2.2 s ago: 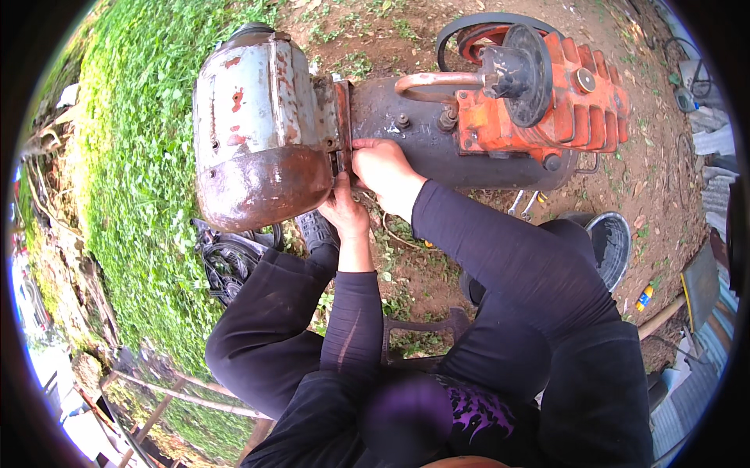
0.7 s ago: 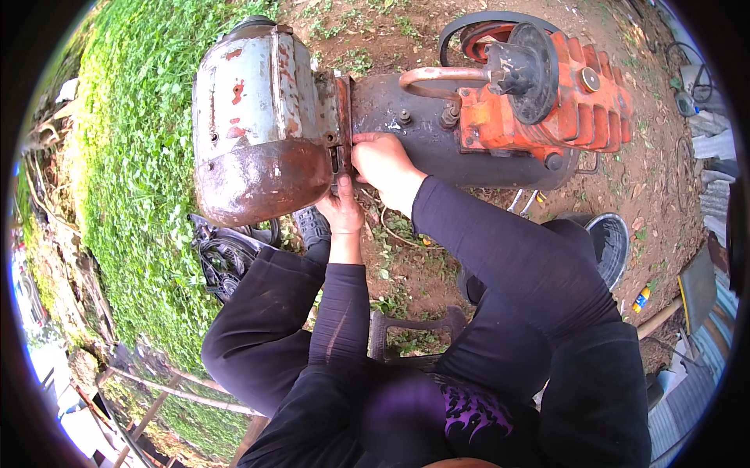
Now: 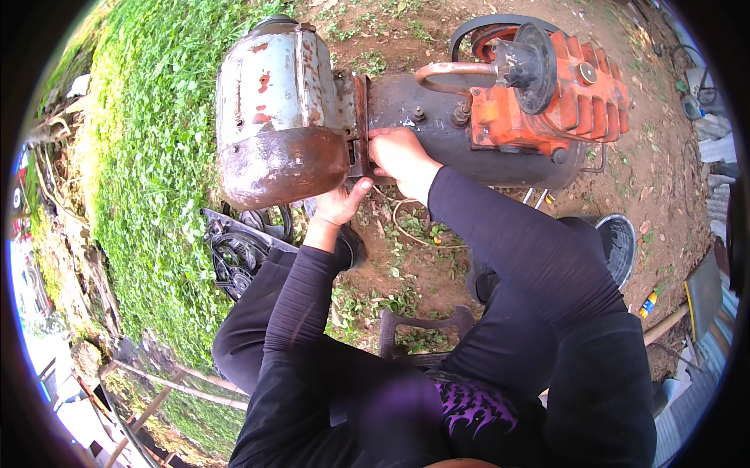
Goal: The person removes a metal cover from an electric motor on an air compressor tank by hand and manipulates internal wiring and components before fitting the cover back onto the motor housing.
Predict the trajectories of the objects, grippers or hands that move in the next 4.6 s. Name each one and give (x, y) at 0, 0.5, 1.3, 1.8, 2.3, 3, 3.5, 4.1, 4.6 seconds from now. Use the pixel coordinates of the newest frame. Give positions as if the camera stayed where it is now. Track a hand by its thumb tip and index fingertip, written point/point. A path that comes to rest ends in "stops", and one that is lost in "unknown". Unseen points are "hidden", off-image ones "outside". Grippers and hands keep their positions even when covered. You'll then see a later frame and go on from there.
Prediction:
right hand: (369, 151)/(361, 137) (372, 148)/(359, 149) (364, 122)/(361, 78) (362, 92)/(343, 72) (348, 89)/(347, 85) (363, 75)/(353, 71) (361, 76)/(351, 70) (364, 77)/(357, 72) (365, 95)/(355, 84)

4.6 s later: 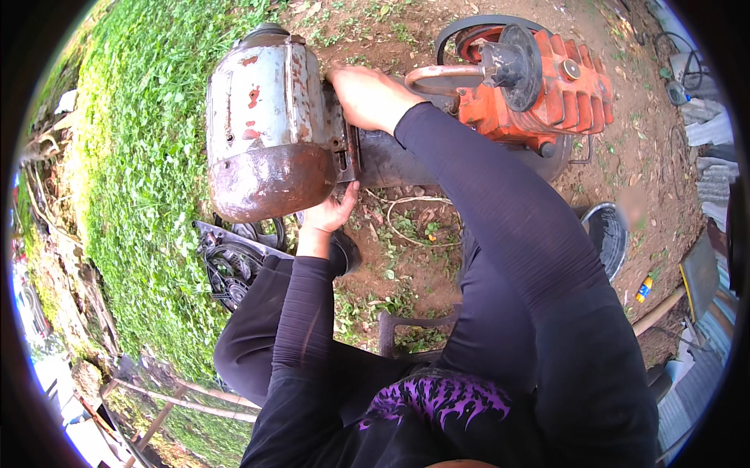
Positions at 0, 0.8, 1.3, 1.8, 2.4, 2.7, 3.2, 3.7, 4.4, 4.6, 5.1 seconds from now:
small metal bolt: hidden hidden hidden hidden hidden hidden (362, 192) (398, 177) (382, 187) (377, 191) (361, 201)
left hand: (357, 188)/(332, 161) (346, 199)/(336, 176) (343, 190)/(332, 167) (355, 184)/(347, 161) (355, 182)/(347, 159) (352, 181)/(344, 157) (338, 179)/(336, 166) (333, 176)/(323, 158) (316, 187)/(309, 178) (325, 208)/(324, 204) (356, 212)/(358, 200)
right hand: (353, 101)/(342, 90) (354, 151)/(338, 74) (356, 138)/(327, 72) (323, 223)/(324, 137) (320, 207)/(331, 144) (321, 213)/(332, 127) (373, 184)/(367, 190) (403, 173)/(415, 170) (431, 189)/(444, 182) (433, 178)/(435, 175) (384, 210)/(374, 200)

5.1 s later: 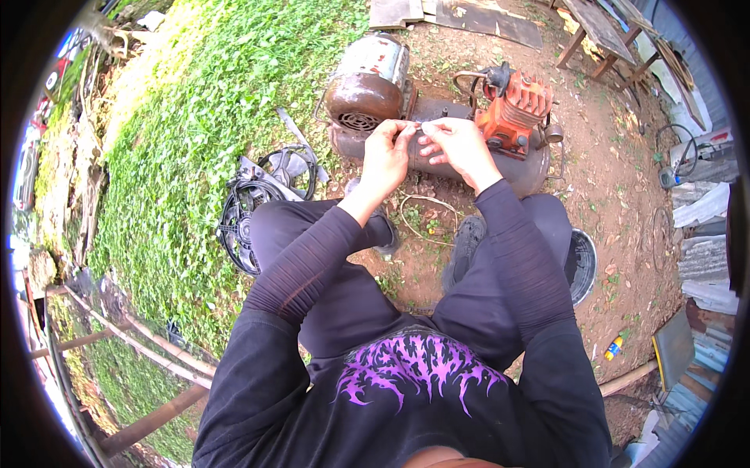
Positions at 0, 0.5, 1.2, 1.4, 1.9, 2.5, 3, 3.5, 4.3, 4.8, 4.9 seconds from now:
small metal bolt: (416, 125) (420, 103) hidden hidden hidden hidden hidden hidden (430, 88) (426, 89) (424, 90)
left hand: (411, 130)/(412, 129) (410, 110)/(411, 102) (390, 99)/(394, 107) (378, 105)/(374, 119) (401, 113)/(404, 125) (441, 62)/(456, 68) (357, 38)/(370, 37) (356, 49)/(360, 44) (409, 84)/(409, 71) (405, 78)/(408, 68) (401, 77)/(406, 68)
right hand: (429, 128)/(422, 129) (430, 110)/(422, 99) (594, 256)/(587, 255) (533, 263)/(528, 264) (552, 252)/(551, 259) (475, 36)/(457, 49) (384, 50)/(375, 34) (401, 30)/(403, 32) (435, 85)/(414, 76) stops

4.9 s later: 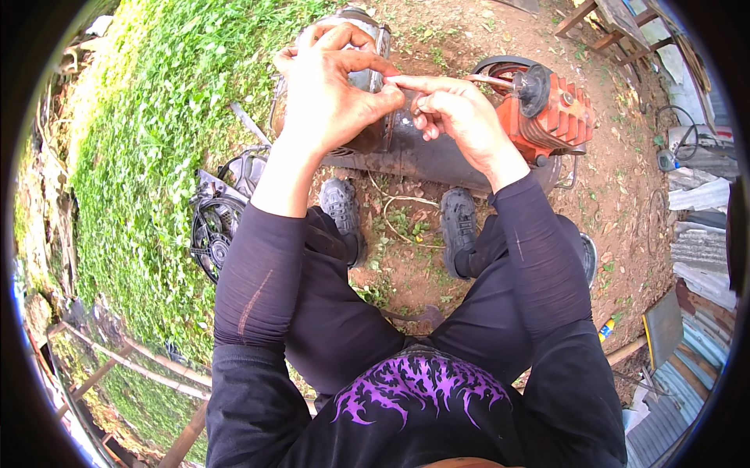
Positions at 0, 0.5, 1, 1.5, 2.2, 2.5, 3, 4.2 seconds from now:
small metal bolt: (417, 105) (412, 99) (383, 100) (388, 87) hidden hidden hidden (434, 189)
left hand: (382, 87)/(389, 72) (372, 93)/(366, 60) (346, 148)/(308, 60) (348, 147)/(308, 57) (356, 134)/(299, 50) (350, 138)/(302, 56) (346, 140)/(311, 61) (374, 253)/(372, 246)
right hand: (427, 101)/(394, 85) (417, 94)/(396, 75) (395, 96)/(391, 94) (401, 85)/(398, 84) (389, 259)/(395, 259) (392, 329)/(398, 333) (398, 342)/(405, 345) (447, 190)/(454, 187)

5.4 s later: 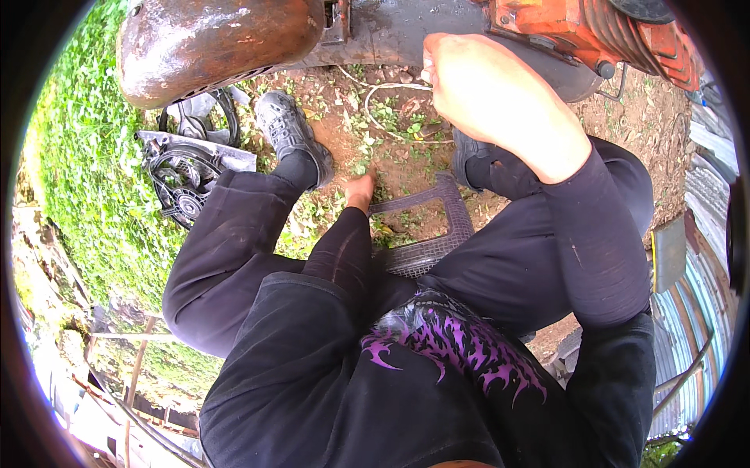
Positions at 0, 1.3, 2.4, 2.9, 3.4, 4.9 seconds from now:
small metal bolt: (423, 76) (428, 90) (445, 92) (439, 92) (445, 91) hidden
left hand: (376, 175)/(367, 182) (379, 157)/(373, 158) (389, 173)/(376, 179) (389, 180)/(381, 181) (399, 174)/(389, 179) (318, 147)/(315, 117)
right hand: (444, 69)/(444, 64) (442, 104)/(441, 88) (471, 94)/(466, 83) (464, 96)/(457, 84) (469, 94)/(463, 84) (419, 38)/(424, 31)

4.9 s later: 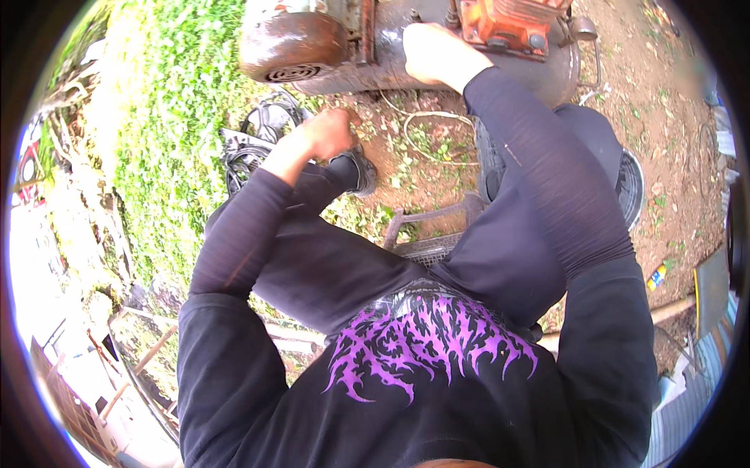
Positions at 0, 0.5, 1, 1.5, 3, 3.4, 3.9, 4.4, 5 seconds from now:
small metal bolt: hidden (383, 53) (365, 65) hidden hidden hidden hidden hidden hidden
left hand: (355, 141)/(357, 123) (366, 88)/(370, 87) (351, 71)/(359, 72) (337, 76)/(336, 68) (373, 90)/(362, 71) (377, 86)/(364, 66) (373, 97)/(364, 78) (374, 89)/(366, 72) (375, 83)/(367, 70)
right hand: (412, 57)/(418, 54) (388, 53)/(390, 51) (372, 68)/(372, 60) (385, 24)/(382, 18) (373, 5)/outside (374, 4)/outside (374, 2)/outside outside outside

